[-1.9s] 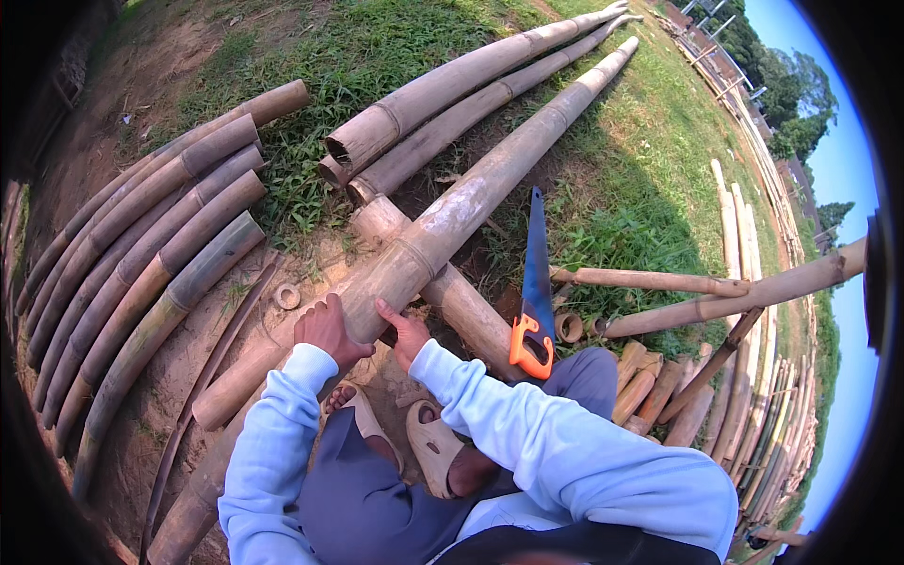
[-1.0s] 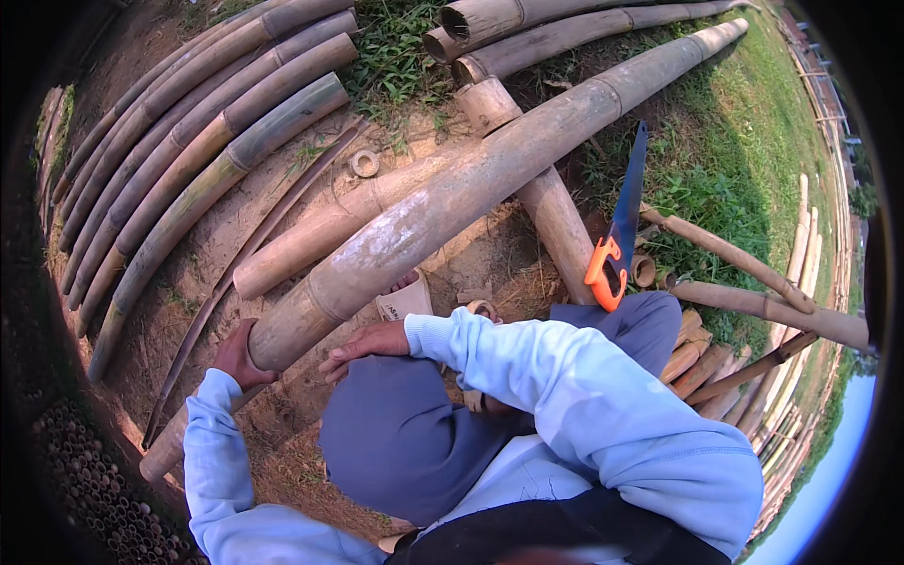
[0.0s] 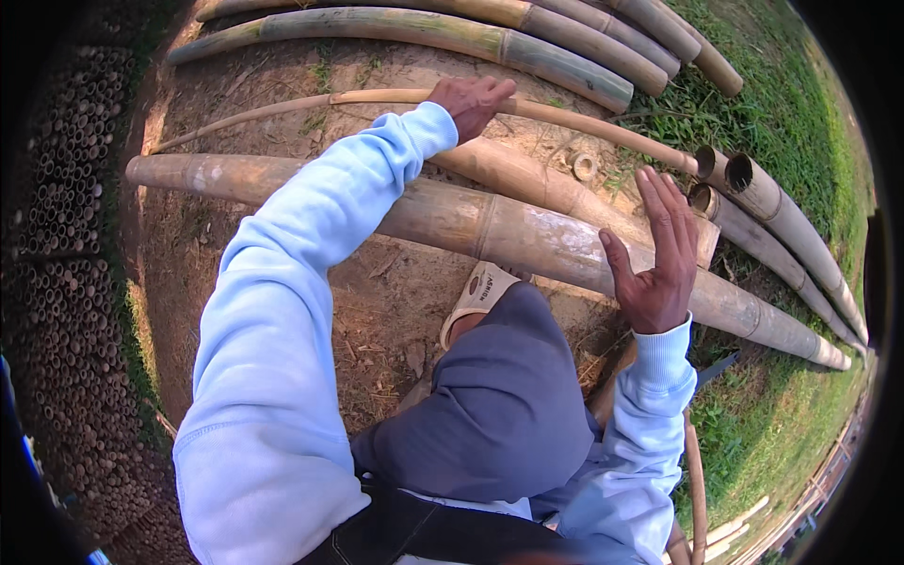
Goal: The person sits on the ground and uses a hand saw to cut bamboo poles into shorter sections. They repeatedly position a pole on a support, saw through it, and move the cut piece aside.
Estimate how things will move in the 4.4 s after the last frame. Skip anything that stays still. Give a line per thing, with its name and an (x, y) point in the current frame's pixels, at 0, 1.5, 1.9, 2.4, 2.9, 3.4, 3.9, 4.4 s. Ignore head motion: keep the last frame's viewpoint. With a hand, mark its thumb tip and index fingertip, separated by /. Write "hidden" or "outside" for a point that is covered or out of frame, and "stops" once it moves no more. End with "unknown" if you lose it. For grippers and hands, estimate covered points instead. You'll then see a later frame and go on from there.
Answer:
long thick bamboo pole: (530, 240) (530, 240) (530, 240) (530, 240) (656, 286) (655, 283) (602, 267) (673, 282)
thin split bamboo strip: (417, 96) (368, 203) (533, 247) (595, 269) (567, 241) (526, 219) (515, 245) (526, 269)
left hand: (491, 109)/(501, 97) (510, 250)/(495, 207) (494, 228)/(509, 177) (560, 280)/(590, 196) (615, 289)/(635, 212) (612, 290)/(616, 229) (479, 253)/(500, 191) (503, 233)/(514, 193)
right hand: (608, 236)/(640, 176) (680, 317)/(689, 283) (655, 284)/(662, 255) (662, 291)/(685, 281) (665, 279)/(635, 266) (655, 269)/(640, 258) (532, 240)/(521, 225) (546, 291)/(547, 283)

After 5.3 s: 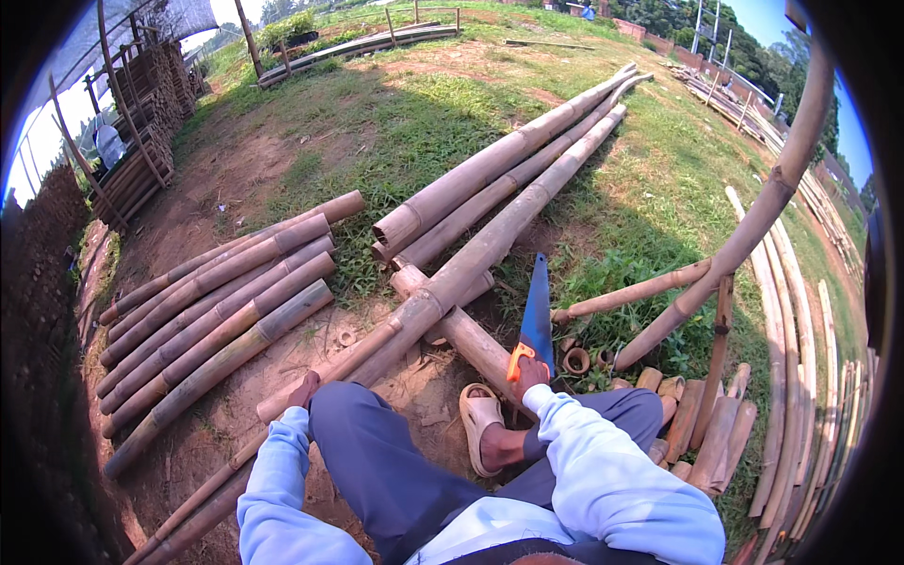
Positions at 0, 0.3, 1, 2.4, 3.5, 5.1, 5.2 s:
long thick bamboo pole: (421, 312) (415, 318) (401, 338) (396, 348) (396, 345) (374, 354) (378, 348)
thin split bamboo strip: (294, 404) (300, 400) (293, 414) (287, 420) (288, 421) (270, 415) (263, 429)
hand saw with orange handle: (535, 328) (559, 299) (444, 349) (427, 339) (436, 345) (420, 330) (421, 332)
left hand: (327, 389)/(315, 384) (330, 384)/(318, 368) (353, 408)/(318, 368) (351, 406)/(323, 376) (327, 398)/(322, 378) (311, 371)/(291, 363) (354, 383)/(323, 359)
right hand: (514, 384)/(520, 366) (551, 324)/(560, 325) (489, 399)/(493, 392) (468, 388)/(473, 383) (482, 398)/(484, 392) (466, 379)/(463, 367) (462, 378)/(461, 366)

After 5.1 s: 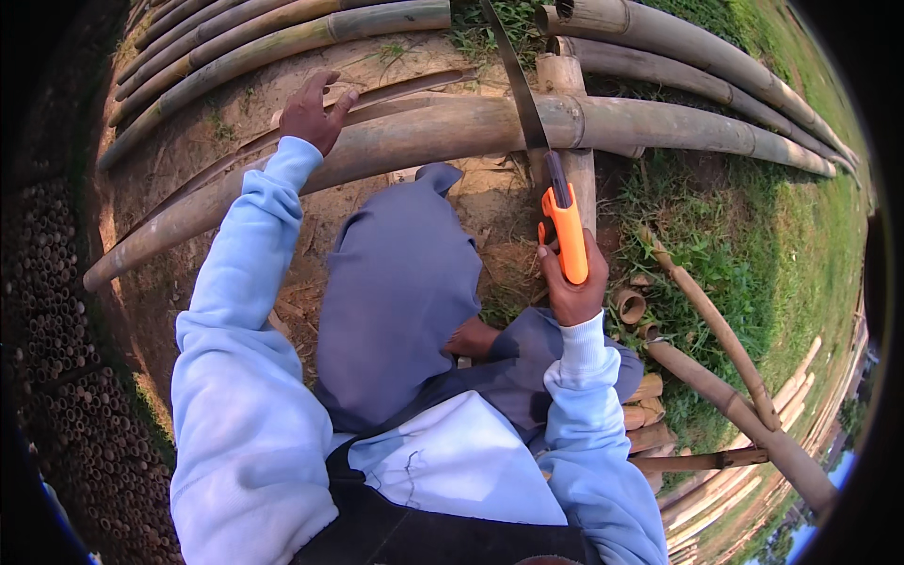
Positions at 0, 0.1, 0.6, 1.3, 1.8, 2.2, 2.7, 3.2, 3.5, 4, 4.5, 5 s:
long thick bamboo pole: (459, 129) (469, 123) (483, 122) stops
thin split bamboo strip: (275, 136) (258, 152) hidden hidden hidden hidden hidden hidden hidden hidden hidden hidden
hand saw with orange handle: (541, 148) (542, 152) (552, 237) (555, 243) (554, 256) (552, 233) (541, 183) (538, 150) (552, 226) (558, 268) (557, 275) (556, 263)
left hand: (362, 98)/(341, 76) (408, 140)/(388, 89) (407, 151)/(407, 105) (405, 146)/(406, 105) (401, 141)/(406, 102) (397, 139)/(407, 99) (405, 139)/(406, 102) (401, 141)/(407, 99) stops
right hand: (543, 247)/(552, 230) (540, 243)/(550, 227) (546, 327)/(556, 308) (552, 330)/(559, 309) (550, 344)/(559, 318) (549, 333)/(555, 320) (538, 291)/(545, 283) (538, 257)/(544, 250) (552, 316)/(558, 300) (554, 356)/(562, 333) (552, 366)/(557, 346) (550, 360)/(556, 341)

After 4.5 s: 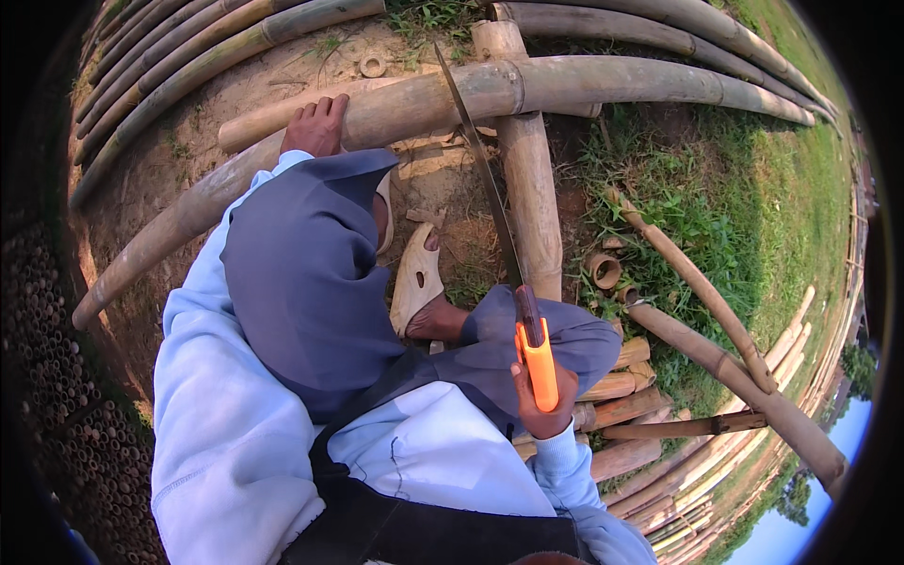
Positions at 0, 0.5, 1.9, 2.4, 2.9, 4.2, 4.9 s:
hand saw with orange handle: (510, 254) (509, 242) (474, 115) (475, 128) (480, 143) (466, 134) (503, 218)
right hand: (515, 351)/(519, 329) (514, 343)/(519, 323) (493, 226)/(499, 224) (494, 235)/(501, 232) (499, 251)/(504, 244) (467, 214)/(475, 206) (509, 323)/(518, 300)

